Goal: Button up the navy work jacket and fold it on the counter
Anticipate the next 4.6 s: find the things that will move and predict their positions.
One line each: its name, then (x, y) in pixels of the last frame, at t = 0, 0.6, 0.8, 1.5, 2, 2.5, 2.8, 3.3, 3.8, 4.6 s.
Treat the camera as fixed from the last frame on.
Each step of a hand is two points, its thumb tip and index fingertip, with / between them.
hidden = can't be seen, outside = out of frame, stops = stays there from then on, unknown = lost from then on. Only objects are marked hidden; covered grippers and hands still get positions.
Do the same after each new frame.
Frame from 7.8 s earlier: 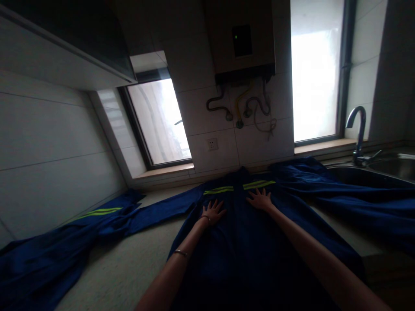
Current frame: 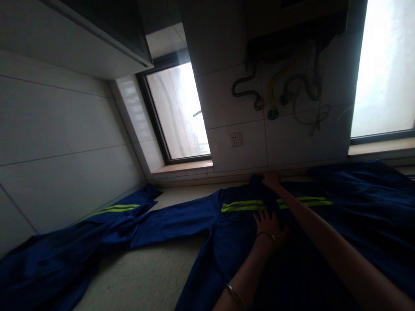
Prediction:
navy work jacket with yellow-green stripes: (282, 255) (278, 260) (280, 261) (288, 269) (292, 270) (295, 272) (295, 271) (298, 274) stops
right hand: (263, 180)/(262, 177) (258, 183)/(258, 180) (264, 183)/(262, 176) (325, 220)/(313, 212) (322, 212)/(316, 212) (324, 217)/(316, 218) (322, 214)/(315, 213) (324, 210)/(314, 205) (324, 206)/(316, 199) (325, 213)/(314, 198)

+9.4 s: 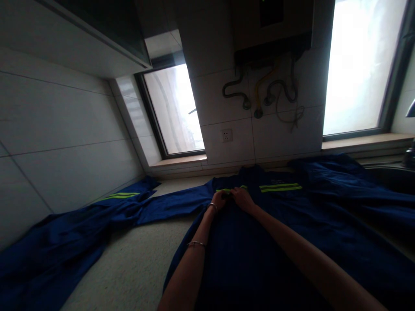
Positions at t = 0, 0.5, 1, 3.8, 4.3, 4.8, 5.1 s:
navy work jacket with yellow-green stripes: (258, 239) (258, 239) (258, 239) hidden (270, 242) stops
right hand: (233, 195)/(231, 194) (234, 194)/(231, 194) (232, 196)/(232, 195) (244, 210)/(242, 202) (255, 189)/(250, 192) (250, 199)/(246, 190) (244, 201)/(245, 185)

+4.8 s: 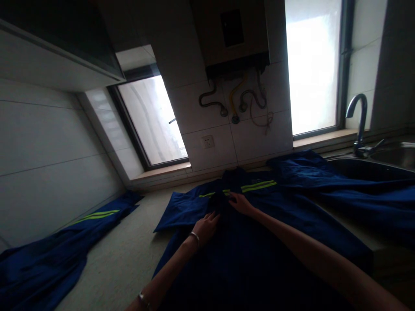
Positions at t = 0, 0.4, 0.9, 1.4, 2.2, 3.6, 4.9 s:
left hand: (213, 226)/(221, 215) (213, 230)/(225, 222) (215, 231)/(224, 219) (221, 225)/(221, 223) (222, 234)/(218, 233) (210, 219)/(216, 215) (209, 217)/(213, 214)
right hand: (230, 201)/(227, 193) (225, 204)/(226, 189) (228, 210)/(223, 214) (226, 206)/(221, 206) unknown

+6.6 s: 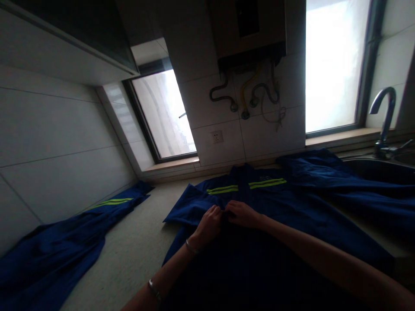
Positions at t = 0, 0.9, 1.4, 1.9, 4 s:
right hand: (229, 217)/(225, 215) (228, 216)/(223, 207) (230, 206)/(225, 202) (229, 209)/(226, 206) unknown

